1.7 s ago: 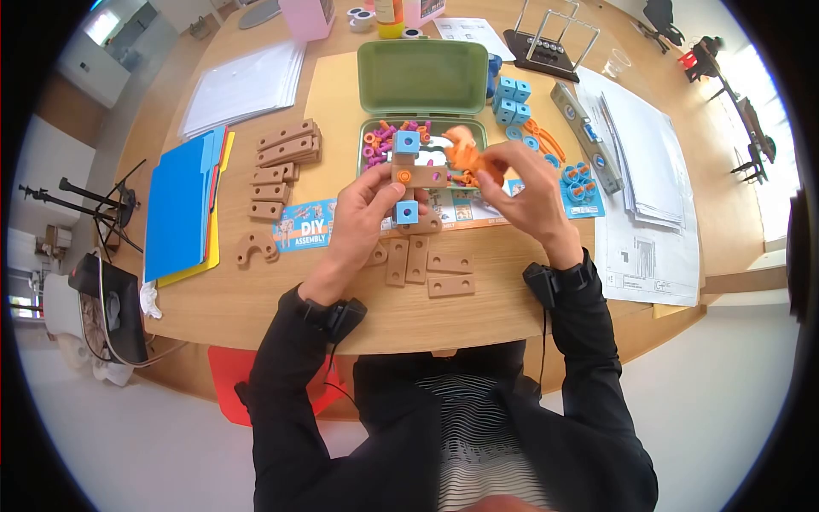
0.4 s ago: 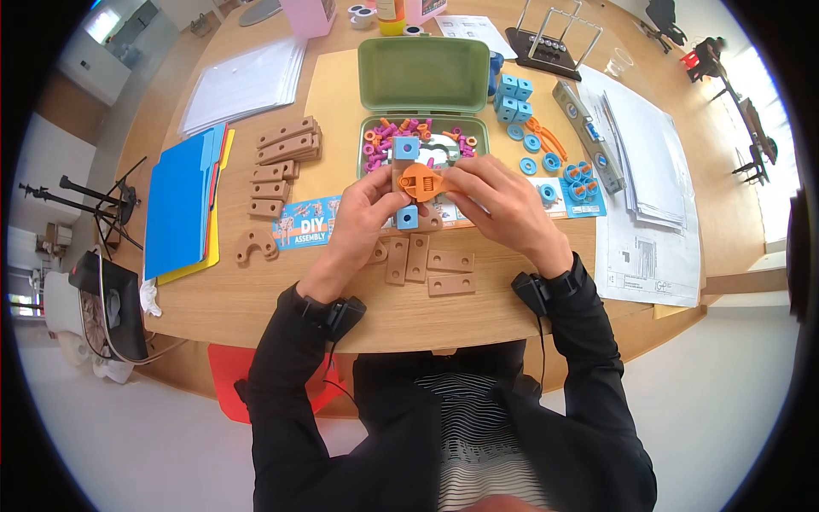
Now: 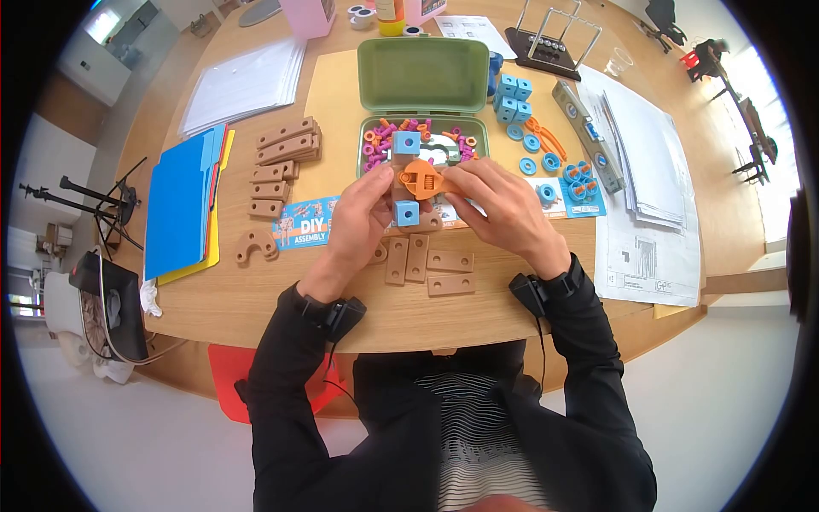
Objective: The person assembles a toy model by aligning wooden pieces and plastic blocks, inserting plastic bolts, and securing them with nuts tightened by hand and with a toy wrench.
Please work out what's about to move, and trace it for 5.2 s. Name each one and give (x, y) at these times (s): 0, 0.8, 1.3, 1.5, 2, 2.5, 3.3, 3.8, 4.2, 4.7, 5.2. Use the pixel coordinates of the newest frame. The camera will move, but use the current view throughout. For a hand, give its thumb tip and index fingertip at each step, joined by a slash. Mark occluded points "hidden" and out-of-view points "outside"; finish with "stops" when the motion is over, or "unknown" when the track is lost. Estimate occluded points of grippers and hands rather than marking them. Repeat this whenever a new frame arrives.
orange toy wrench: (434, 180) (433, 185) (432, 186) (433, 189) (428, 189) (424, 200) (426, 200) (425, 196) (425, 187) stops
left hand: (390, 174)/(419, 163) (391, 173)/(416, 168) (392, 172)/(419, 169) (392, 173)/(418, 169) (386, 171)/(410, 161) (371, 162)/(422, 156) (373, 165)/(418, 164) (370, 163)/(412, 156) (364, 161)/(400, 155) (374, 165)/(401, 161) (371, 162)/(399, 156)
right hand: (454, 196)/(448, 173) (454, 200)/(444, 172) (447, 204)/(443, 177) (442, 207)/(440, 175) (434, 212)/(438, 182) (430, 223)/(433, 189) (433, 220)/(436, 195) (434, 212)/(436, 187) (440, 200)/(440, 179) stops

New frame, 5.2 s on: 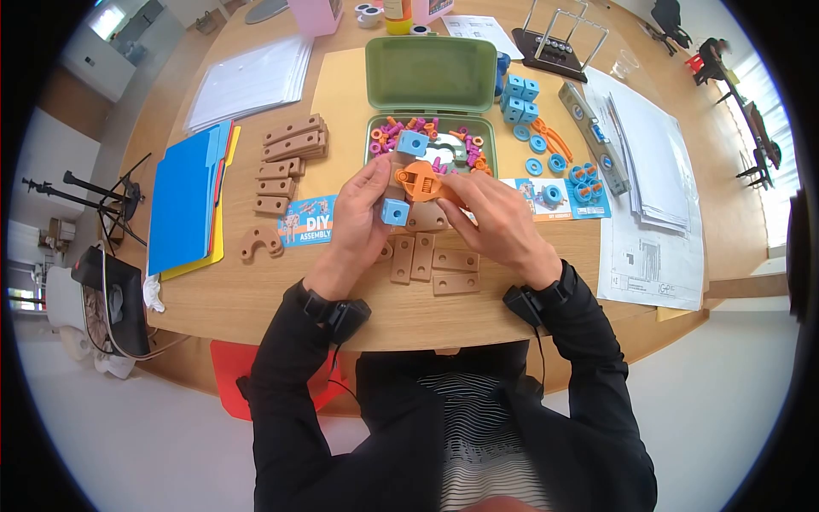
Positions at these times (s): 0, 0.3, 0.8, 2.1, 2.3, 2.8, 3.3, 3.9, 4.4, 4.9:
right hand: (446, 203)/(446, 179) (445, 203)/(444, 178) (449, 202)/(448, 180) (455, 194)/(447, 169) (455, 194)/(447, 168) (457, 199)/(448, 173) (458, 199)/(448, 172) (462, 196)/(447, 170) (470, 194)/(449, 170) (454, 201)/(443, 172)

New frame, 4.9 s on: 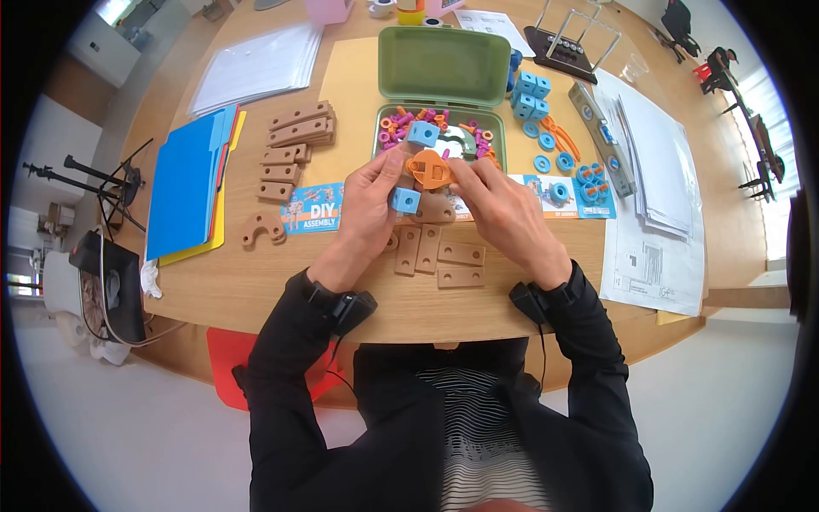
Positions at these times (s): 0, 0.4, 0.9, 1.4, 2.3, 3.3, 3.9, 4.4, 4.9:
wooden strip assembly with blue cubes: (411, 169) (407, 166) (406, 164) (404, 160) (423, 177) (419, 187) (442, 158) (430, 164) (423, 173)
orange toy wrench: (439, 172) (435, 171) (432, 174) (476, 151) (474, 167) (467, 171) (495, 152) (484, 178) (458, 210)
left hand: (393, 152)/(417, 146) (389, 150)/(416, 142) (388, 149)/(412, 139) (379, 143)/(409, 134) (393, 149)/(434, 155) (396, 155)/(415, 138) (416, 160)/(427, 141) (396, 157)/(419, 148) (387, 151)/(430, 148)
right hand: (464, 194)/(454, 163) (449, 197)/(449, 162) (442, 199)/(443, 164) (475, 170)/(480, 147) (459, 177)/(459, 187) (452, 184)/(450, 189) (477, 164)/(475, 173) (477, 184)/(479, 165) (471, 198)/(463, 177)

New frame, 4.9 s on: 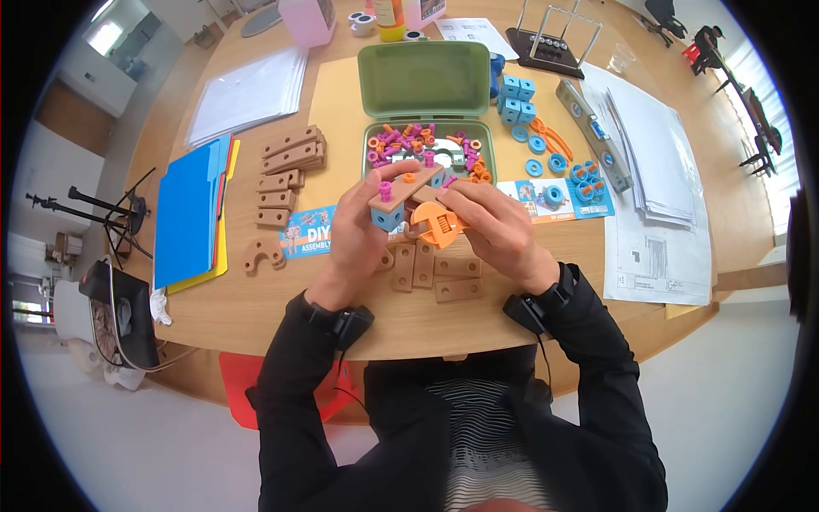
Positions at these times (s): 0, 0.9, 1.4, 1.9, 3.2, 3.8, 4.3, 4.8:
wooden strip assembly with blue cubes: (408, 191) (399, 183) (411, 186) (410, 196) (412, 204) (417, 213) (428, 224) (428, 236)
orange toy wrench: (445, 224) (473, 185) (472, 186) (474, 173) (512, 161) stops
blue wheel with orange bolt: (578, 173) (578, 173) (578, 173) (578, 173) (580, 173) (556, 141) (483, 190) (477, 210)
left hand: (370, 172)/(414, 165) (384, 182)/(397, 155) (397, 186)/(405, 155) (408, 190)/(405, 157) (412, 200)/(416, 167) (418, 207)/(424, 175) (441, 227)/(444, 201) (444, 234)/(446, 219)
right hand: (459, 211)/(446, 192) (473, 199)/(463, 168) (447, 197)/(448, 195) (454, 186)/(454, 180) (588, 173)/(588, 171) (553, 142)/(563, 140) (471, 203)/(474, 186) (465, 236)/(461, 210)

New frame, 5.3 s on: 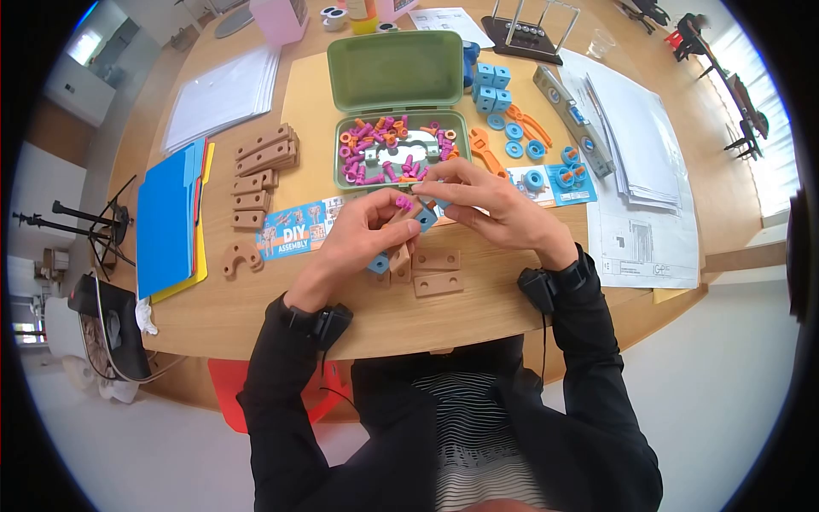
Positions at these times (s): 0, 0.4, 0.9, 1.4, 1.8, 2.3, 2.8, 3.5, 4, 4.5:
right hand: (450, 217)/(418, 190) (448, 213)/(437, 181) (455, 198)/(438, 180) (455, 197)/(442, 183) (450, 212)/(436, 181) (454, 205)/(446, 188) (454, 199)/(454, 196) (453, 201)/(437, 179) (448, 211)/(436, 188) (451, 211)/(434, 181)

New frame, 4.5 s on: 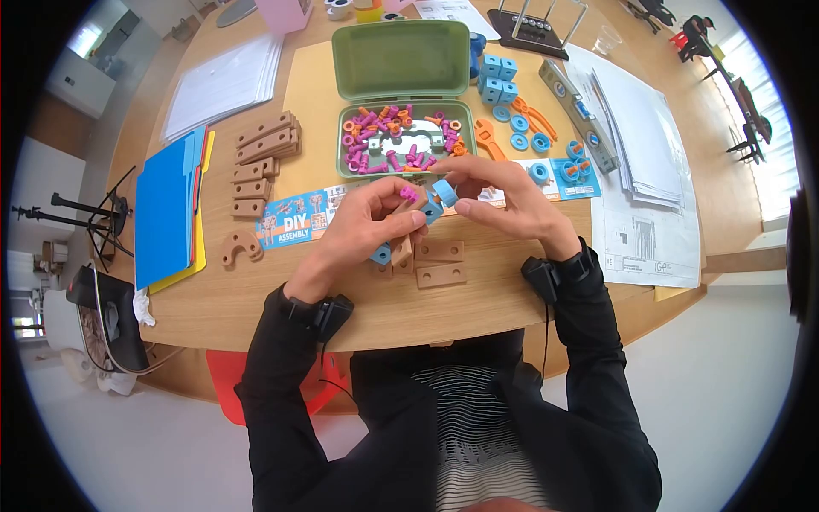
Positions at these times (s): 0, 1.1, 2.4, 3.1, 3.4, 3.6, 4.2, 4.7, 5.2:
wooden strip assembly with blue cubes: (406, 224) (405, 224) (405, 225) (406, 224) (406, 226) (405, 226) (404, 228) (402, 227) (395, 206)
blue wheel with orange bolt: (444, 192) (442, 193) (441, 195) (440, 195) (441, 196) (440, 195) (438, 193) (436, 189) (410, 155)
left hand: (422, 216)/(423, 204) (422, 216)/(423, 204) (423, 217)/(424, 205) (422, 216)/(423, 205) (424, 216)/(426, 206) (424, 215)/(426, 205) (420, 209)/(424, 207) (418, 203)/(423, 207) (397, 179)/(403, 174)
right hand: (456, 201)/(439, 170) (452, 204)/(440, 180) (458, 182)/(461, 191) (455, 187)/(446, 185) (456, 193)/(447, 176) (454, 189)/(443, 187) (451, 192)/(438, 183) (448, 187)/(437, 174) (450, 181)/(444, 174)

